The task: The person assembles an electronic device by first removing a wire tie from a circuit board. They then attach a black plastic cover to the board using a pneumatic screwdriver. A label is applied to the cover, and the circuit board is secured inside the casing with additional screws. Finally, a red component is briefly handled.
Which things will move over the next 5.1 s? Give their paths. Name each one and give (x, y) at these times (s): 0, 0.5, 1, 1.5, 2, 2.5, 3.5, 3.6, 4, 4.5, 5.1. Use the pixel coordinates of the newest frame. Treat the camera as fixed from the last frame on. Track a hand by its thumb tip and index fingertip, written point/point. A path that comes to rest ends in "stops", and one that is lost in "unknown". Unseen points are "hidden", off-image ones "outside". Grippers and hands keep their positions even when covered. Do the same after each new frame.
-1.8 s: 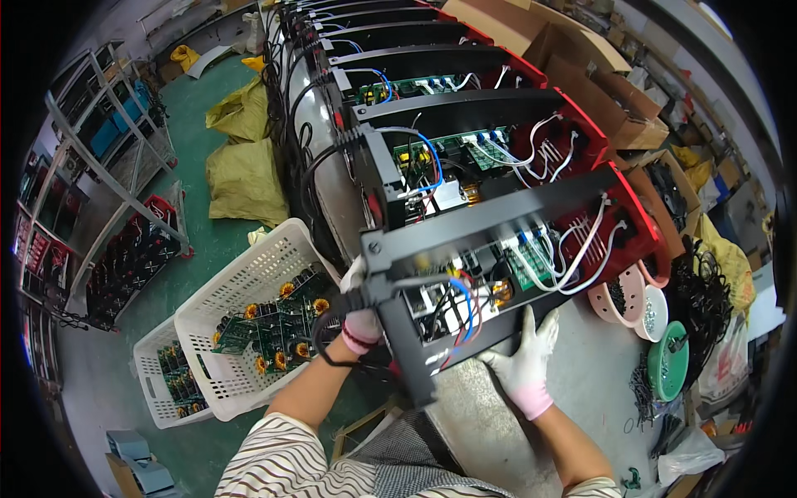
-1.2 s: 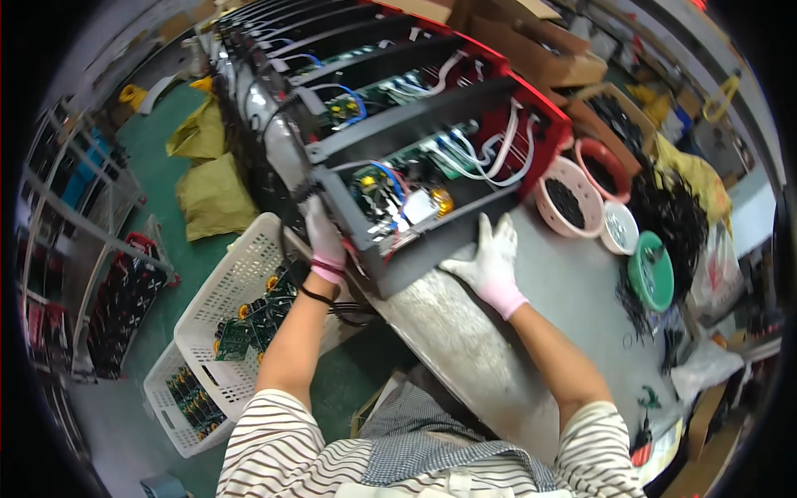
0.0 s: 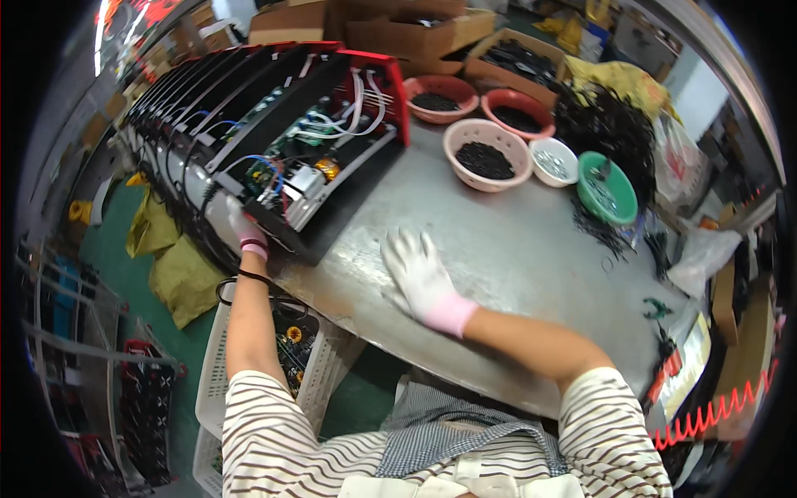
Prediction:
open black and red device chassis: (309, 152) hidden hidden hidden hidden hidden (300, 168) stops
green circuit board with heatsinks: (249, 402) (249, 402) (249, 402) (257, 402) (253, 411) (235, 394) (588, 344) (585, 363) (605, 375) (600, 349) (582, 331)
left hand: (228, 198)/(242, 196) (161, 232)/(186, 211) (232, 406)/(228, 412) (254, 403)/(231, 398) (245, 410)/(240, 412) (247, 434)/(217, 426) (568, 405)/(577, 372) (577, 435)/(579, 394) (532, 389)/(541, 357) (576, 379)/(573, 318) (553, 373)/(543, 305)
right hand: (388, 293)/(390, 246) (527, 380)/(536, 348) (399, 352)/(385, 317) (388, 338)/(360, 305) (385, 336)/(356, 305) (368, 336)/(373, 300) (654, 350)/(621, 326) (608, 370)/(618, 325) (632, 375)/(626, 357) (653, 278)/(637, 267) (621, 242)/(624, 239)

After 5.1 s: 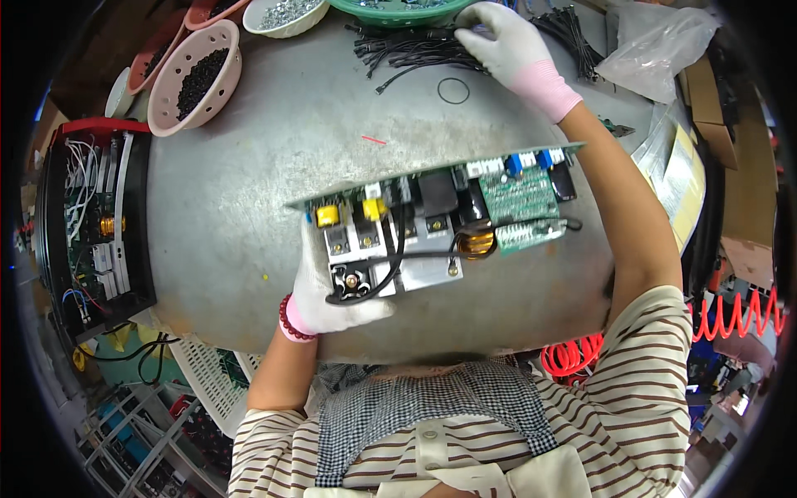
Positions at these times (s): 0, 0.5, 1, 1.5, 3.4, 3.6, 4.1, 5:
green circuit board with heatsinks: (430, 218) (436, 218) (430, 222) (415, 250) (385, 263) (385, 263) (378, 267) (373, 265)
short black wire: hidden (475, 39) (511, 277) (457, 290) (499, 362) (385, 307) (402, 280) (398, 263)
left hand: (390, 310)/(345, 202) (400, 301)/(354, 180) (402, 295)/(356, 169) (411, 281)/(303, 188) (345, 291)/(343, 283) (361, 308)/(363, 306) (423, 319)/(316, 181) (415, 308)/(330, 202)
right hand: (467, 35)/(473, 27) (492, 10)/(489, 2) (576, 300)/(559, 269) (500, 303)/(494, 280) (526, 307)/(505, 253) (397, 322)/(391, 288) (417, 284)/(411, 260) (410, 273)/(400, 254)

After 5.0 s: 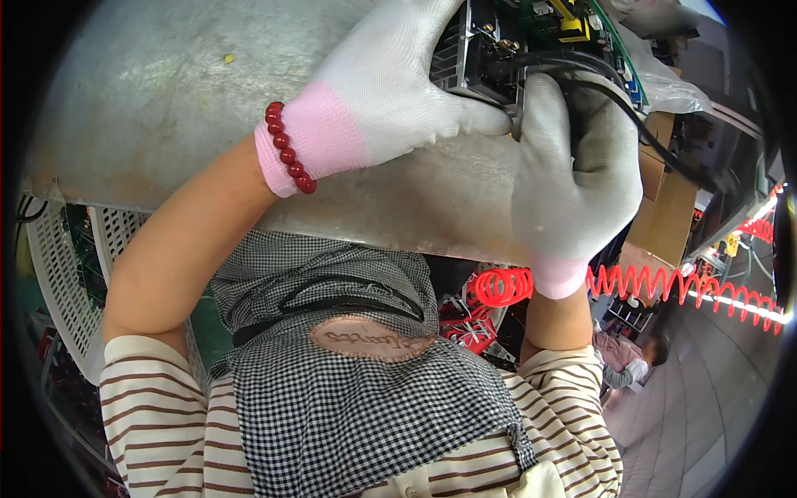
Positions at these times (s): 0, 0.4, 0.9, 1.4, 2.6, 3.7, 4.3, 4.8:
green circuit board with heatsinks: (536, 52) (536, 44) (532, 42) (538, 40) (545, 47) (527, 51) (518, 51) (505, 61)
short black wire: (523, 75) (517, 68) (531, 84) (512, 65) (553, 82) (554, 94) (547, 97) (539, 99)
left hand: (507, 137)/outside (500, 108)/(503, 2) (504, 125)/outside (513, 133)/outside (510, 121)/outside (522, 135)/outside (518, 139)/outside (514, 131)/(494, 23)
right hand: (534, 90)/(539, 66) (510, 82)/(525, 71) (549, 81)/(563, 69) (519, 79)/(532, 67) (654, 61)/(622, 10) (608, 68)/(592, 39) (604, 64)/(592, 44) (606, 81)/(598, 65)

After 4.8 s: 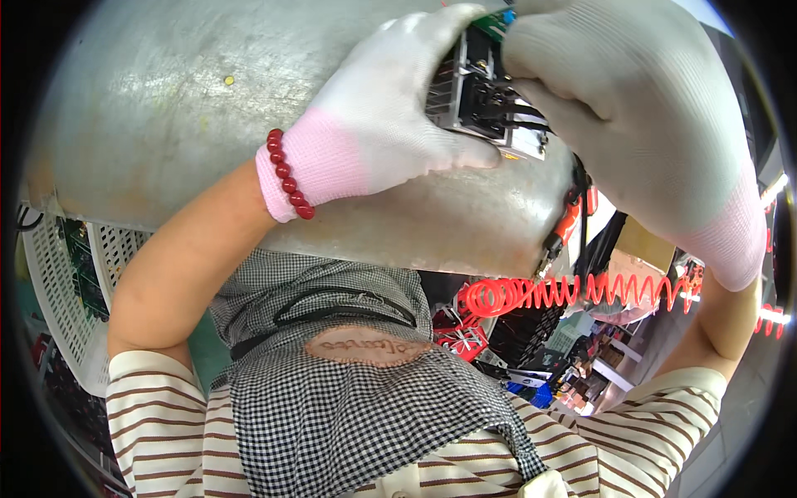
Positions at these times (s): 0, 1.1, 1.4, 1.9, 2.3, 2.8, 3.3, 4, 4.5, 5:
green circuit board with heatsinks: (492, 87) (492, 79) (462, 37) (524, 85) (409, 54) (436, 70) (435, 61) (437, 58) (531, 119) (531, 119)
left hand: (498, 155)/(483, 47) (485, 139)/(467, 25) (394, 103)/(361, 40) outside/(528, 6) (406, 30)/(425, 10) (460, 43)/(445, 19) (459, 49)/(442, 18) (424, 38)/(408, 14) (577, 103)/(589, 28) (601, 208)/(615, 130)
right hand: (587, 109)/(581, 92) (646, 121)/(649, 92) (587, 138)/(564, 63) (501, 198)/(578, 180) (595, 194)/(611, 183) (590, 235)/(592, 242) (592, 240)/(590, 242) (610, 246)/(610, 244) (595, 233)/(596, 243) (595, 234)/(599, 243)

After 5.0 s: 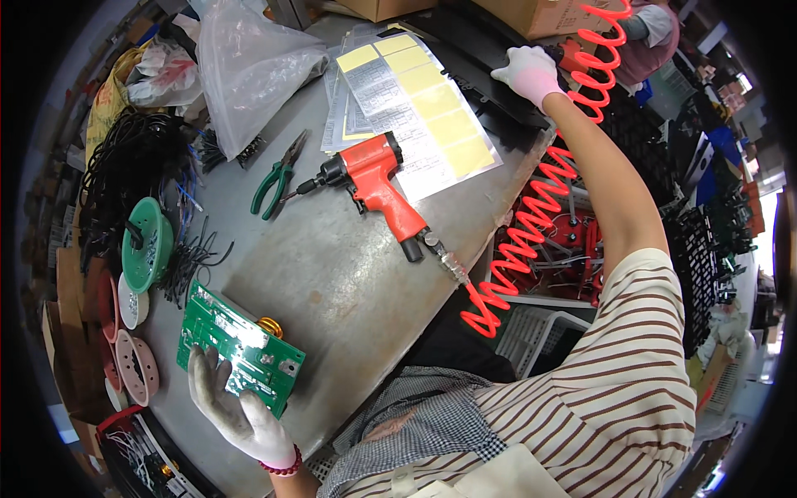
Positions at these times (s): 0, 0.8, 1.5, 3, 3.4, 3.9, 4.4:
long black cover panel with tabs: (479, 52) (473, 57) (509, 80) (482, 75) (450, 56) (455, 59) (465, 47)
left hand: (242, 393)/(194, 360) (258, 386)/(213, 342) (285, 389)/(241, 338) (312, 390)/(279, 346) (312, 400)/(275, 351) (304, 395)/(281, 346) (305, 407)/(279, 363)
right hand: (497, 72)/(515, 64) (486, 64)/(495, 58) (552, 111)/(555, 116) (515, 100)/(512, 85) (449, 72)/(458, 63) (461, 74)/(467, 64) (488, 27)/(494, 29)

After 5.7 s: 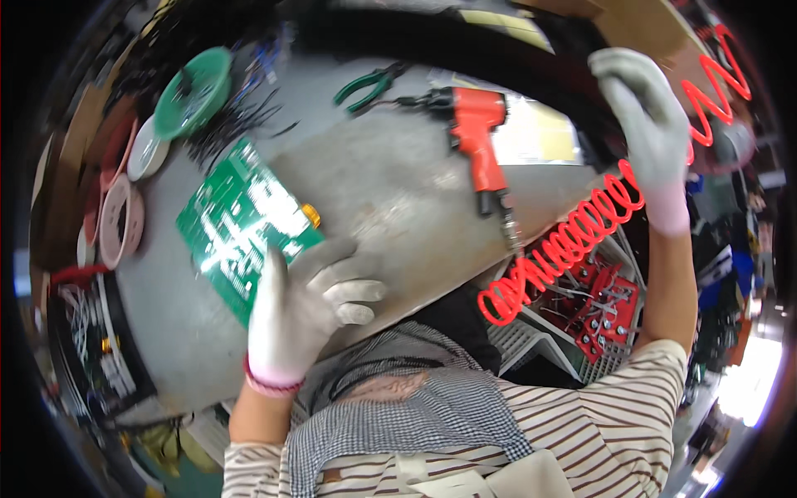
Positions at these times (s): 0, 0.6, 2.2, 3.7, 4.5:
long black cover panel with tabs: (461, 47) (246, 260) (224, 331) (229, 353) (232, 356)
green-handled pliers: (374, 85) (378, 86) (432, 172) (344, 338) (341, 336)
left hand: (264, 247)/(350, 242) (224, 267)/(244, 243) (205, 331)/(197, 336) (218, 349)/(206, 319) (220, 351)/(212, 324)
right hand: (612, 84)/(603, 72) (395, 72)/(417, 63) (450, 174)/(435, 172) (330, 379)/(336, 345) (339, 365)/(324, 325)

